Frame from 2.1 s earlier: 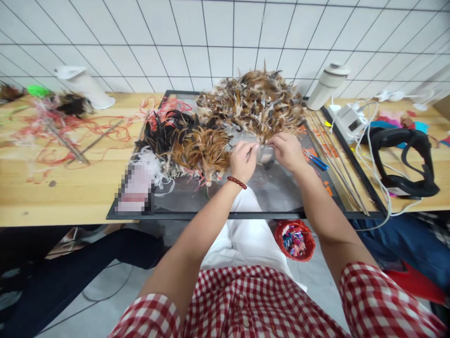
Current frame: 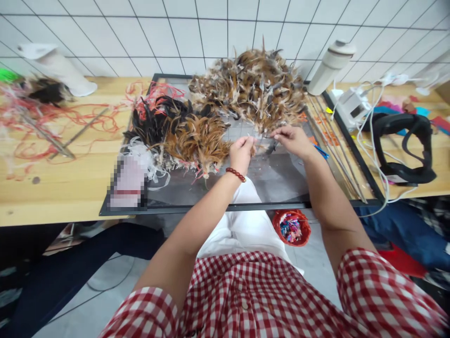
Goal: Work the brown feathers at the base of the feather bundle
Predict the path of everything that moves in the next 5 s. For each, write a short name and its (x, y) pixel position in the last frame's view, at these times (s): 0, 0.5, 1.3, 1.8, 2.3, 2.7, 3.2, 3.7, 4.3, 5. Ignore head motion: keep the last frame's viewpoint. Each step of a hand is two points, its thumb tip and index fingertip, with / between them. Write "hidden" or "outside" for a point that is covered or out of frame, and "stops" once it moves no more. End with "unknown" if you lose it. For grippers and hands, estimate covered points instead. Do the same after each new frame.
small bunch of brown feathers: (252, 147) (259, 152) (264, 151) (259, 146) (245, 144) (254, 144) (249, 149) (250, 149) (257, 146) (260, 147)
left hand: (253, 136)/(256, 142) (261, 144)/(263, 152) (270, 143)/(268, 151) (260, 133)/(258, 142) (246, 132)/(248, 138) (255, 133)/(257, 137) (255, 131)/(254, 140) (254, 132)/(254, 140) (263, 136)/(260, 147) (266, 139)/(262, 150)
right hand: (272, 138)/(270, 138) (261, 148)/(262, 148) (267, 140)/(267, 140) (266, 134)/(267, 133) (263, 143)/(262, 146) (256, 142)/(262, 146) (285, 135)/(281, 133) (273, 140)/(271, 141) (261, 144)/(259, 137) (262, 132)/(267, 138)

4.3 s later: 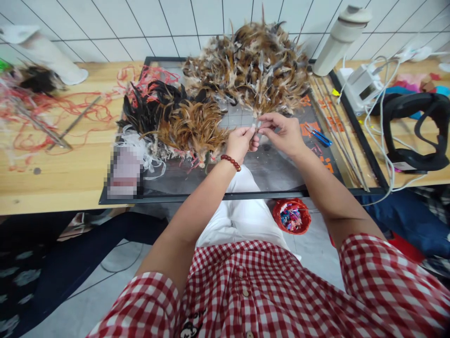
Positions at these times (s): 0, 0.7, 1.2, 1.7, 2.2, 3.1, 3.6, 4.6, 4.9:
right hand: (258, 131)/(256, 123) (259, 118)/(264, 125) (255, 125)/(260, 127) (253, 130)/(254, 132) (260, 131)/(258, 134) (252, 129)/(263, 132) (250, 130)/(260, 137) (251, 124)/(259, 133) (252, 128)/(261, 129)

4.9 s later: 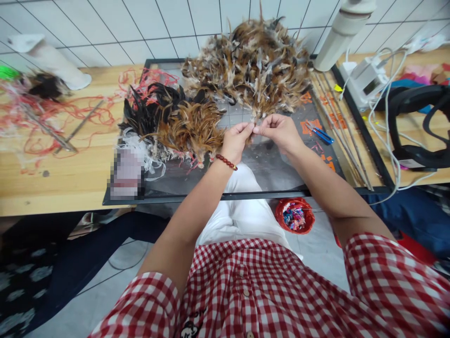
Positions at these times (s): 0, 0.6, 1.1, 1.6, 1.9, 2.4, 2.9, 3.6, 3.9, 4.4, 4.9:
small bunch of brown feathers: (252, 134) (256, 141) (251, 138) (243, 132) (242, 133) (243, 132) (251, 134) (254, 134) (255, 135) (242, 131) (239, 131)
loose pale brown feather: hidden hidden hidden hidden hidden (260, 137) (257, 140) (260, 159) stops
left hand: (259, 119)/(255, 128) (271, 128)/(266, 135) (258, 124)/(256, 130) (245, 117)/(244, 123) (245, 115)/(244, 123) (248, 115)/(246, 123) (257, 120)/(255, 126) (259, 121)/(255, 128) (261, 124)/(260, 130) (242, 111)/(241, 119) (244, 112)/(241, 121)
right hand: (250, 127)/(260, 128) (260, 124)/(262, 129) (268, 117)/(270, 118) (269, 118)/(262, 119) (278, 117)/(269, 113) (261, 127)/(260, 128) (255, 121)/(260, 123) (258, 115)/(264, 121) (253, 119)/(257, 122) (244, 160)/(244, 159) (245, 153)/(248, 147)

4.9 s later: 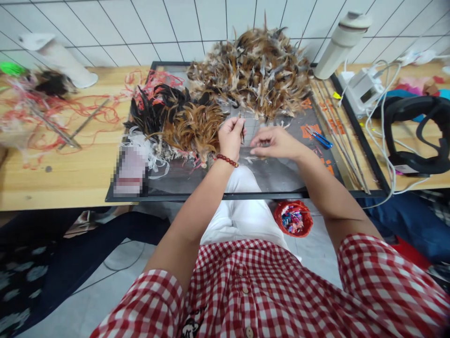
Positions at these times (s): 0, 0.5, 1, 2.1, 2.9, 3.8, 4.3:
small bunch of brown feathers: (242, 132) (250, 132) (255, 135) stops
left hand: (248, 114)/(244, 123) (254, 120)/(251, 128) (261, 126)/(259, 131) stops
right hand: (248, 154)/(250, 149) (262, 120)/(265, 123) (258, 127)/(259, 126) (260, 123)/(260, 122) (260, 122)/(261, 115) (255, 133)/(260, 131) (254, 130)/(260, 129)

